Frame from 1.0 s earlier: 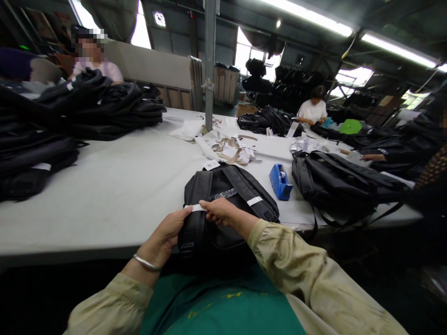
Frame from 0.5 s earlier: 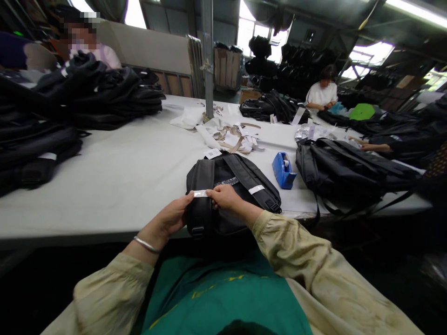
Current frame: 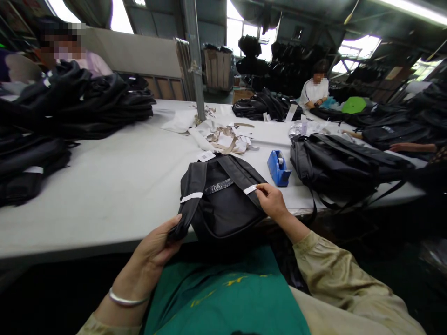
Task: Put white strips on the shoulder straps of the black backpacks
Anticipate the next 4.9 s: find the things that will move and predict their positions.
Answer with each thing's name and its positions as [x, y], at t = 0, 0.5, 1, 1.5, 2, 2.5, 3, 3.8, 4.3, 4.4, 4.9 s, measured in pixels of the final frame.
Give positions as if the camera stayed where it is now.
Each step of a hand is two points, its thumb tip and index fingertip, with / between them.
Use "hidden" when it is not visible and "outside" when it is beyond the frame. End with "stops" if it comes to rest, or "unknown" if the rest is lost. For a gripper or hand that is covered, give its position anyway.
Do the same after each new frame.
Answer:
black backpack: [223, 197] [230, 193] [227, 195] [227, 194] [227, 193] [224, 199] [212, 194] stops
white paper strip: [191, 196] [206, 193] [205, 198] [207, 197] [208, 197] [210, 202] [194, 192] stops
left hand: [183, 220]/[183, 217] [205, 208]/[204, 214] [207, 206]/[211, 212] [203, 196]/[215, 202] [206, 196]/[218, 202] [202, 235]/[198, 237] [170, 220]/[172, 216] [177, 217]/[187, 215] [173, 216]/[183, 217] [174, 216]/[183, 217] [174, 218]/[186, 214]
right hand: [257, 192]/[253, 190] [206, 217]/[207, 226] [203, 229]/[204, 230] [201, 231]/[203, 231] [203, 228]/[204, 232] [261, 191]/[259, 189] [254, 204]/[255, 197] [248, 209]/[241, 205] [246, 203]/[243, 200] [247, 202]/[244, 199] [246, 209]/[246, 207]

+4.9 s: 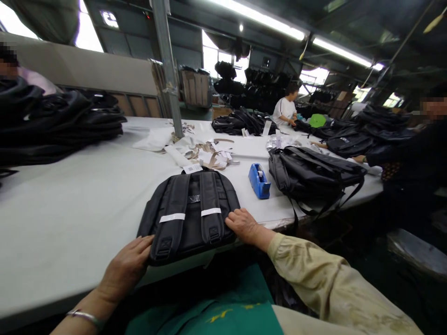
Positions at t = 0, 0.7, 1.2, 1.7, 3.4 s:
black backpack: [189, 214] [191, 213] [192, 213] [192, 214] [200, 218]
white paper strip: [172, 217] [173, 216] [178, 218] [184, 223] [178, 246]
left hand: [146, 252]/[161, 244] [137, 257]/[152, 238] [160, 235]/[169, 228] [196, 205]/[194, 197] [194, 180]/[195, 172]
right hand: [230, 228]/[229, 226] [233, 232]/[224, 224] [214, 221]/[213, 210] [194, 204]/[200, 191] [206, 176]/[214, 175]

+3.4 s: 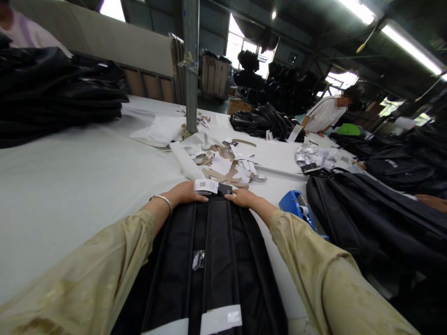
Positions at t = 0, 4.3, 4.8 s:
black backpack: [208, 265] hidden outside
white paper strip: [168, 329] hidden outside

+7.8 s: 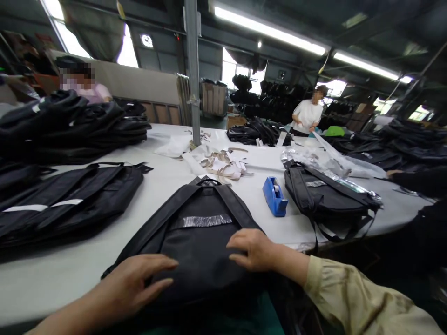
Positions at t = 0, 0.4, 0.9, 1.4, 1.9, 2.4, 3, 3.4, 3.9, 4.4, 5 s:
black backpack: [196, 237] [201, 233] [201, 220] [200, 220] [200, 220] [197, 225] [199, 219] [191, 221] [194, 238] [181, 240] [179, 248]
left hand: [162, 271]/[174, 257] [188, 186]/[184, 193] [202, 187]/[203, 186] [201, 189]/[199, 192] [199, 191]/[205, 189] [192, 187]/[186, 198] [190, 190]/[184, 195] [205, 226]/[200, 213] [201, 225]/[200, 210] [196, 279]/[219, 255] [223, 211]/[228, 215]
right hand: [233, 253]/[230, 244] [225, 190]/[228, 189] [212, 185]/[208, 183] [211, 189]/[216, 188] [213, 189]/[204, 188] [222, 188]/[226, 194] [210, 201]/[209, 190] [210, 203]/[210, 192] [245, 272]/[247, 237] [240, 248]/[244, 225] [231, 205]/[230, 201]

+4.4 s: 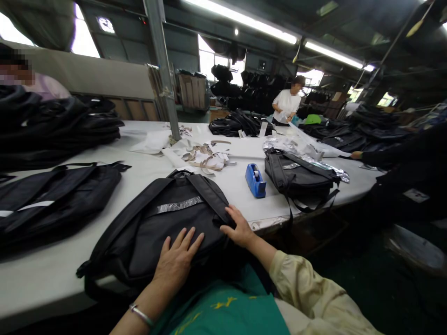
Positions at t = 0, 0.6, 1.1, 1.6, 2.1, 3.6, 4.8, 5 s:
black backpack: [164, 228] [160, 231] [153, 229] [151, 228] [159, 230] [181, 233] [180, 238] [181, 238]
left hand: [182, 260]/[203, 237] [201, 195]/[208, 200] [198, 185]/[207, 187] [195, 184]/[206, 186] [196, 183]/[206, 186] [185, 162]/[193, 160] [180, 162]/[193, 161] [180, 158]/[192, 157]
right hand: [222, 228]/[226, 209] [208, 188]/[208, 186] [208, 210]/[207, 213] [205, 201]/[207, 205] [202, 193]/[206, 205] [215, 214]/[217, 213] [191, 182]/[197, 183] [193, 187]/[195, 193]

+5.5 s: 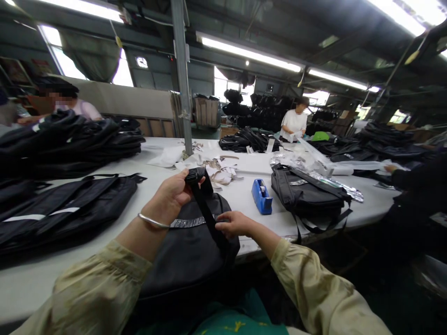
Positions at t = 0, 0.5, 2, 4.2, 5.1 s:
black backpack: [189, 244] [179, 251] [158, 247] [160, 221] [172, 234]
white paper strip: hidden hidden hidden [227, 216] [232, 231]
right hand: [212, 224]/[214, 222] [200, 228]/[196, 229] [218, 229]/[224, 217] [241, 218]/[236, 219] [238, 230]/[238, 232]

